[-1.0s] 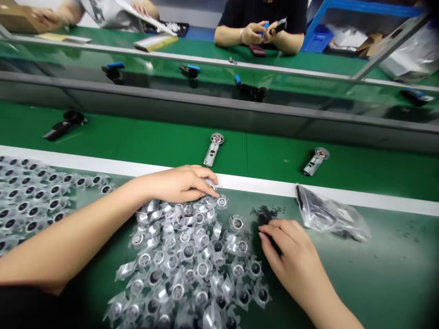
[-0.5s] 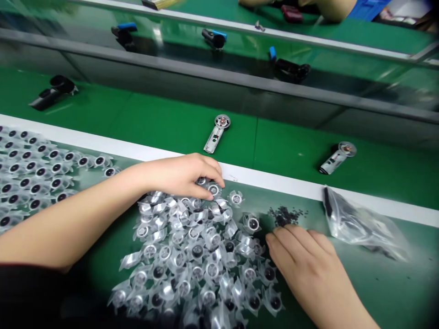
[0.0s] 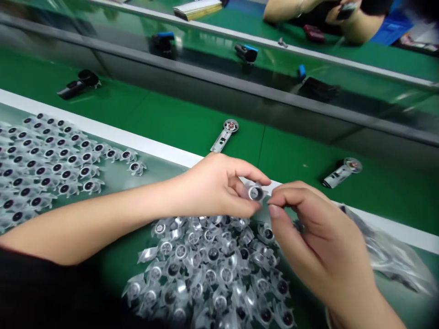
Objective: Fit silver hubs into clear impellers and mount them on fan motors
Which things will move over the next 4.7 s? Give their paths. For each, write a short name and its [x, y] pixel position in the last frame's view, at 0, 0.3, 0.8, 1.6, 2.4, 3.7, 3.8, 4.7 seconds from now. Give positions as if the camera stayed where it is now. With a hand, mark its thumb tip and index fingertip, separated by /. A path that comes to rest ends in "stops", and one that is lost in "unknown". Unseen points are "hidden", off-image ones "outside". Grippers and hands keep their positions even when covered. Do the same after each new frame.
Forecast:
clear impeller with silver hub: [254, 193] [259, 196] [250, 179] [222, 120] [248, 160] hidden hidden hidden
black handheld fan body with motor: [224, 136] [224, 136] [224, 136] [261, 168] [277, 177] [285, 149] [289, 148] [289, 148]
clear impeller with silver hub: hidden hidden hidden hidden hidden [218, 184] [218, 184] [265, 196]
left hand: [256, 211]/[271, 187] [261, 219]/[283, 188] [257, 192]/[274, 157] [224, 143]/[240, 99] [250, 184]/[280, 148] [218, 192]/[234, 183] [215, 192]/[232, 186] [263, 220]/[277, 190]
right hand: [279, 209]/[276, 213] [275, 205]/[271, 206] [271, 207]/[254, 176] [263, 162]/[288, 105] [274, 197]/[302, 137] [294, 137]/[303, 139] [294, 161]/[298, 160] [302, 234]/[301, 239]

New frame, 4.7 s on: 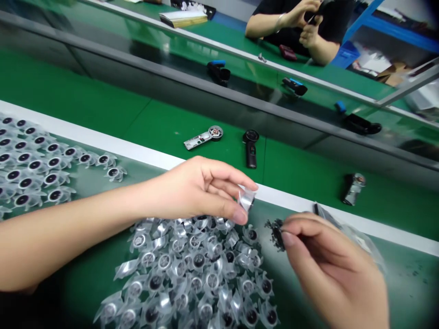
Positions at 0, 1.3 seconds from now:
clear impeller with silver hub: [246, 198] [226, 161]
left hand: [244, 221]/[256, 192] [231, 179]/[226, 143]
right hand: [280, 232]/[279, 237] [252, 204]/[237, 173]

